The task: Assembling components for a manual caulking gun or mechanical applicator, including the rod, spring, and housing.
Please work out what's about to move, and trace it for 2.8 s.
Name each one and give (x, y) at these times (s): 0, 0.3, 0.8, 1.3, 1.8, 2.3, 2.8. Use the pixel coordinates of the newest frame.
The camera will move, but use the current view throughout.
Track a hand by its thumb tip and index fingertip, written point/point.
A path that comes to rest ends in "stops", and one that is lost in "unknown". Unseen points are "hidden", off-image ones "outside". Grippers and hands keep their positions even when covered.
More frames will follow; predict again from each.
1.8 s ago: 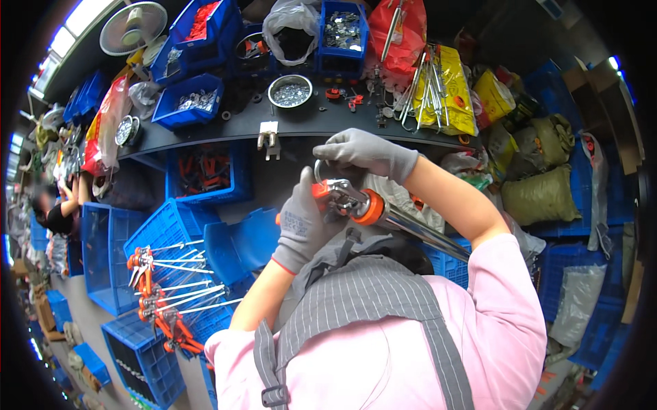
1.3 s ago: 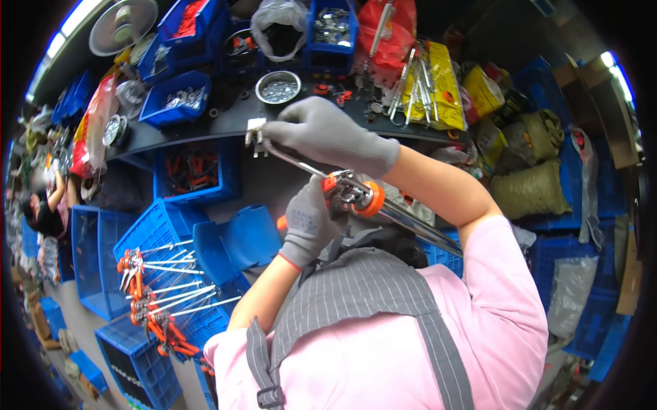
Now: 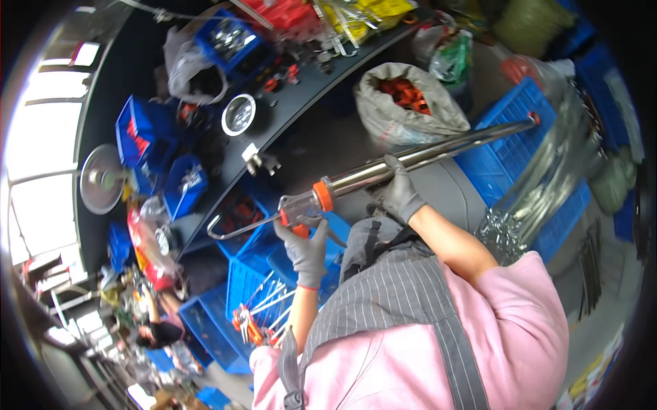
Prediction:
caulking gun with long steel barrel: (385, 169) (398, 187) (431, 201) (394, 234) (348, 303) (435, 373) (501, 207)
left hand: (320, 221)/(279, 212) (331, 251)/(298, 245) (373, 261)/(356, 227) (323, 287)/(314, 255) (283, 344)/(292, 313) (245, 314)/(246, 293) (258, 279)/(249, 265)
right hand: (392, 153)/(378, 158) (392, 182)/(381, 184) (415, 206)/(406, 205) (375, 234)/(369, 230) (311, 329)/(306, 294) unknown

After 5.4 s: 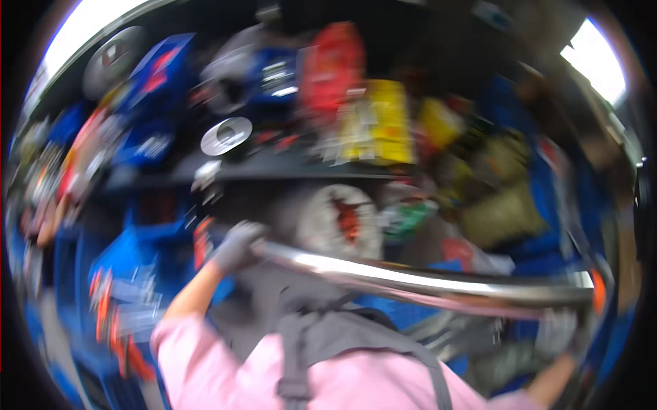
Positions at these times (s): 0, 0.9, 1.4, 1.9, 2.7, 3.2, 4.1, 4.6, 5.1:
caulking gun with long steel barrel: (390, 280) (415, 327) (390, 317) (294, 209) (487, 285) (312, 283) (232, 264) (275, 216) (290, 184)
orange end cap: (597, 290) hidden (601, 355) (618, 254) (618, 291) (579, 337) (551, 297) (499, 292) (327, 364)
left hand: (264, 256)/(267, 234) (262, 243)/(265, 248) (257, 257)/(249, 238) (262, 212)/(259, 195) (296, 163)/(296, 141) (179, 198)/(189, 191) (119, 221)/(123, 208) (114, 172)/(139, 154) (331, 256)/(329, 197)

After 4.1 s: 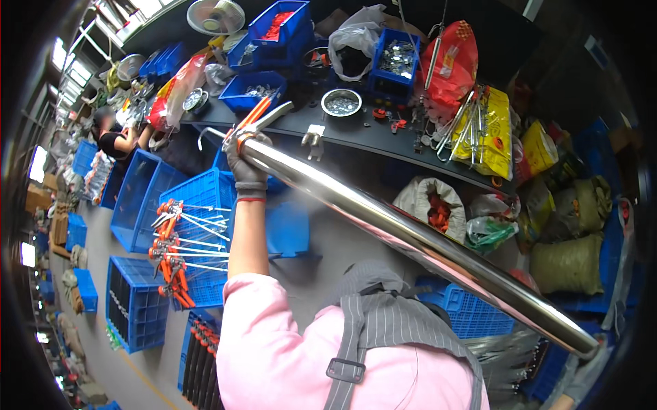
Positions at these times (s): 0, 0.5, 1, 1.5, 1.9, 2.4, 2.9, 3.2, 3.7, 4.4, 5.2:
caulking gun with long steel barrel: (385, 220) (462, 198) hidden (587, 362) (337, 260) (178, 195) (323, 173) (323, 181) outside outside outside
orange end cap: (595, 351) (556, 332) (479, 371) (235, 289) (128, 200) (116, 183) (161, 164) (132, 189) hidden outside hidden
left hand: (234, 138)/(241, 127) (295, 67)/(331, 63) (559, 236)/(569, 189) (441, 309)/(473, 273) (351, 265)/(383, 233) (190, 181)/(204, 173) (219, 169)/(223, 175) (223, 189)/(227, 193) (197, 337)/(197, 328) outside outside
right hand: (605, 349)/(604, 340) (567, 324)/(560, 320) unknown

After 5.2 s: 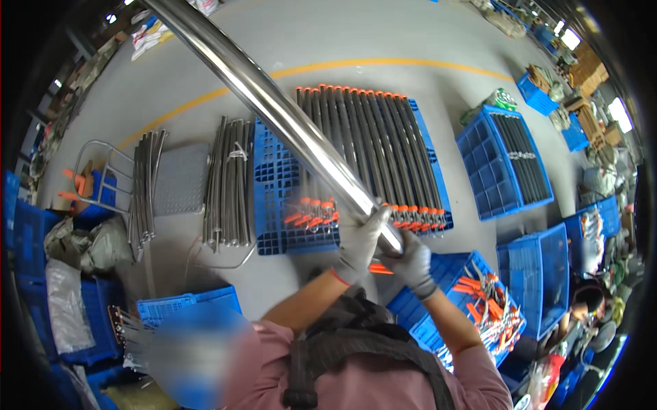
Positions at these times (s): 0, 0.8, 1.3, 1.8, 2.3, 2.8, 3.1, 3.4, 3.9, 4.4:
caulking gun with long steel barrel: (287, 123) (276, 151) (298, 167) (297, 170) (292, 162) (311, 157) stops
left hand: (384, 206)/(371, 192) (282, 157)/(276, 156) (300, 172)/(290, 167) (302, 189)/(298, 184) (306, 196)/(292, 189) (274, 273)/(275, 279) (275, 254)/(272, 259) (315, 195)/(313, 204) (381, 318)/(377, 314) (408, 327)/(404, 325)
right hand: (387, 252)/(398, 229) (343, 223)/(345, 227) (349, 243)/(350, 248) (348, 244)/(348, 250) (349, 259)/(348, 263) (387, 314)/(388, 313) (381, 328)/(379, 332) (383, 360)/(382, 364) (474, 340)/(475, 347) (491, 336)/(486, 338)

